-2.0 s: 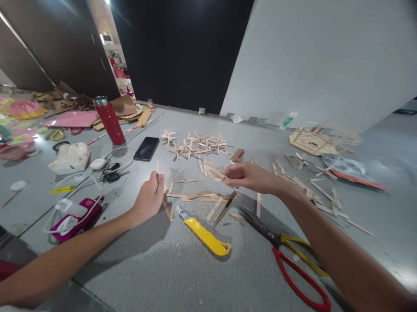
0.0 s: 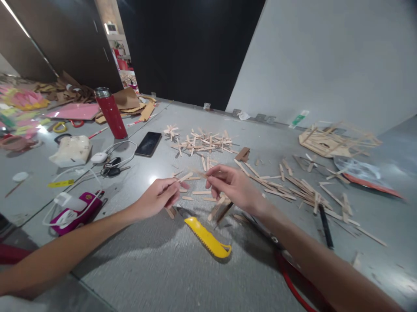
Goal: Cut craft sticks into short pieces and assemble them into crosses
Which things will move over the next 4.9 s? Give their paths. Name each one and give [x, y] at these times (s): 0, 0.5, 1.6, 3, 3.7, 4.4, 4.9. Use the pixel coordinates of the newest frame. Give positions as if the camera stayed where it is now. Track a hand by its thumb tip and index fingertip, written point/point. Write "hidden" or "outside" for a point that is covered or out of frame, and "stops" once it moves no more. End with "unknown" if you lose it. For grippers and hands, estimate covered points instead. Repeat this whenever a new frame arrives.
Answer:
large yellow utility knife: [204, 235] [204, 235] [207, 266] stops
slim yellow craft knife: [224, 212] [224, 212] [224, 212] [224, 212] [224, 212] [239, 193] [242, 191]
notched wooden craft stick: [183, 179] [180, 180] [209, 272] [193, 234] stops
wooden craft stick: [201, 177] [206, 174] [232, 159] [245, 162] hidden hidden hidden
left hand: [182, 182]/[185, 193] [178, 181]/[184, 188] [199, 264]/[198, 259] [158, 190]/[165, 191] [163, 184]/[166, 187] [150, 188]/[159, 180] [153, 184]/[157, 186]
right hand: [206, 178]/[207, 180] [207, 176]/[210, 177] [239, 161]/[234, 161] [249, 166]/[248, 165] [235, 183]/[230, 169] [250, 199]/[241, 170] [249, 195]/[242, 176]

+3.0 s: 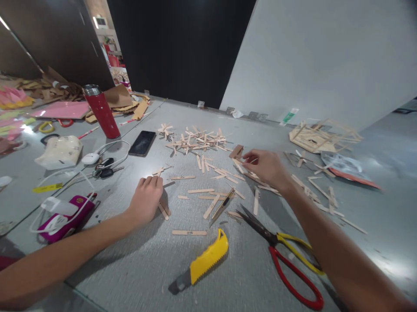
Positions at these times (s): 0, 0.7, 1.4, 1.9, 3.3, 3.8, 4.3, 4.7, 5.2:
slim yellow craft knife: [223, 206] [223, 206] [233, 190] [236, 188] [232, 188] stops
wooden craft stick: hidden [163, 171] [161, 170] [160, 177] [175, 187] [175, 188] [175, 190] stops
wooden craft stick: hidden hidden [183, 178] [183, 178] [190, 186] [193, 181] [208, 170] [192, 186] [184, 188]
left hand: [153, 190]/[160, 191] [158, 184]/[161, 187] [144, 188]/[154, 180] [148, 184]/[152, 186] [170, 189]/[180, 186] [174, 194]/[179, 181] [173, 192]/[176, 190] [173, 194]/[175, 196] [169, 190]/[169, 205]
right hand: [242, 163]/[241, 162] [230, 180]/[224, 167] [244, 196]/[234, 167] [243, 192]/[236, 174] [202, 185]/[195, 184] [198, 190]/[193, 190] [211, 173]/[205, 174] [212, 181]/[204, 185] [204, 194]/[193, 196]

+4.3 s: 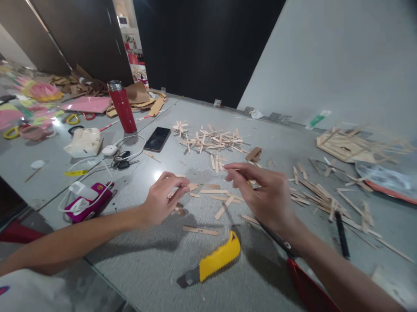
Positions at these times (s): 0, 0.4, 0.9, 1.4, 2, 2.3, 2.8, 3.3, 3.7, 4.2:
wooden craft stick: [190, 186] [191, 188] [188, 187] [187, 190] [202, 190] [203, 192] [192, 188] [193, 194] [190, 189] [191, 189]
wooden craft stick: [227, 169] [210, 184] [202, 185] [200, 189] [197, 187] [195, 191] [198, 200] [199, 194] [196, 191] [196, 193]
left hand: [188, 189]/[191, 187] [188, 190]/[189, 192] [184, 186]/[183, 200] [182, 183]/[183, 196] [186, 184]/[188, 188] [187, 183]/[187, 187] [186, 184]/[189, 183] [199, 205]/[198, 184] [194, 193]/[194, 198] [193, 194]/[194, 198]
right hand: [230, 173]/[222, 173] [231, 181]/[223, 184] [222, 193]/[210, 193] [220, 201]/[204, 201] [207, 213]/[192, 202] [206, 210]/[193, 201] [203, 196]/[201, 204] [208, 197]/[205, 205] [203, 199]/[200, 204] [203, 200]/[200, 205]

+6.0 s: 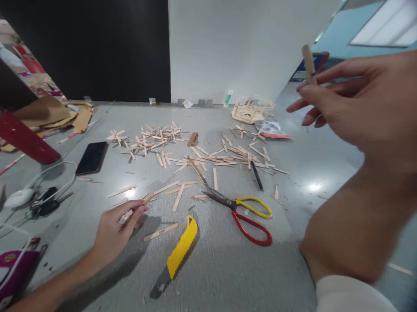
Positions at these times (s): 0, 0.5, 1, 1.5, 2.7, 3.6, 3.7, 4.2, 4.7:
red and yellow handled scissors: [232, 205] [232, 205] [232, 205] [236, 204] [278, 198] [294, 216] [297, 219] stops
black pen: [257, 175] [257, 175] [257, 175] [257, 175] [260, 175] [270, 196] stops
wooden craft stick: [136, 209] [165, 231] [166, 230] [138, 206] [151, 202] stops
wooden craft stick: [309, 68] [180, 231] hidden hidden hidden hidden hidden hidden hidden
wooden craft stick: hidden hidden hidden hidden hidden hidden hidden [262, 182] [279, 171]
left hand: [144, 206]/[146, 207] [154, 235]/[161, 240] [153, 231]/[160, 234] [137, 206]/[142, 205] [142, 211]/[149, 206] stops
right hand: [248, 131]/[242, 128] [181, 243]/[176, 244] [198, 239]/[187, 230] [236, 207]/[228, 197] [277, 193]/[266, 181] [292, 200]/[281, 205] [279, 192]/[260, 175] [274, 184]/[269, 188] [271, 176]/[274, 181]

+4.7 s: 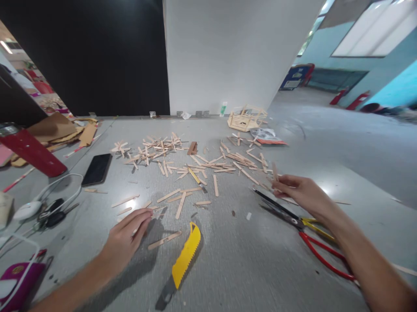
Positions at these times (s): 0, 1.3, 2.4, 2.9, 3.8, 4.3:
wooden craft stick: [276, 176] [237, 213] stops
wooden craft stick: hidden hidden [235, 180] [231, 199] [230, 206] [230, 206]
right hand: [268, 181]/[273, 186] [249, 187]/[241, 187] [236, 181]/[239, 188] [239, 210]/[234, 206] [238, 177]/[231, 167] [245, 176]/[239, 167]

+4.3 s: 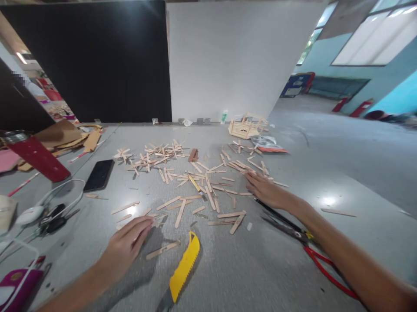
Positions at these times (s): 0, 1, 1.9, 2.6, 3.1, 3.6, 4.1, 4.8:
wooden craft stick: [155, 218] [154, 218] [146, 217] [143, 221] [151, 221] [179, 208] [181, 213] [183, 218]
wooden craft stick: hidden hidden [219, 187] [214, 193] [216, 196] [204, 205] [216, 228] [213, 237]
left hand: [145, 227]/[153, 223] [146, 228]/[154, 223] [148, 218]/[151, 222] [148, 218]/[152, 223] [154, 226]/[155, 227] [183, 222]/[182, 211] [179, 227]/[180, 214] [179, 239]/[179, 214]
right hand: [246, 183]/[240, 174] [248, 188]/[240, 189] [224, 185]/[221, 191] [222, 192]/[219, 194] [221, 197]/[224, 200] [212, 207]/[210, 203] [214, 232]/[210, 228] [208, 240]/[205, 237]

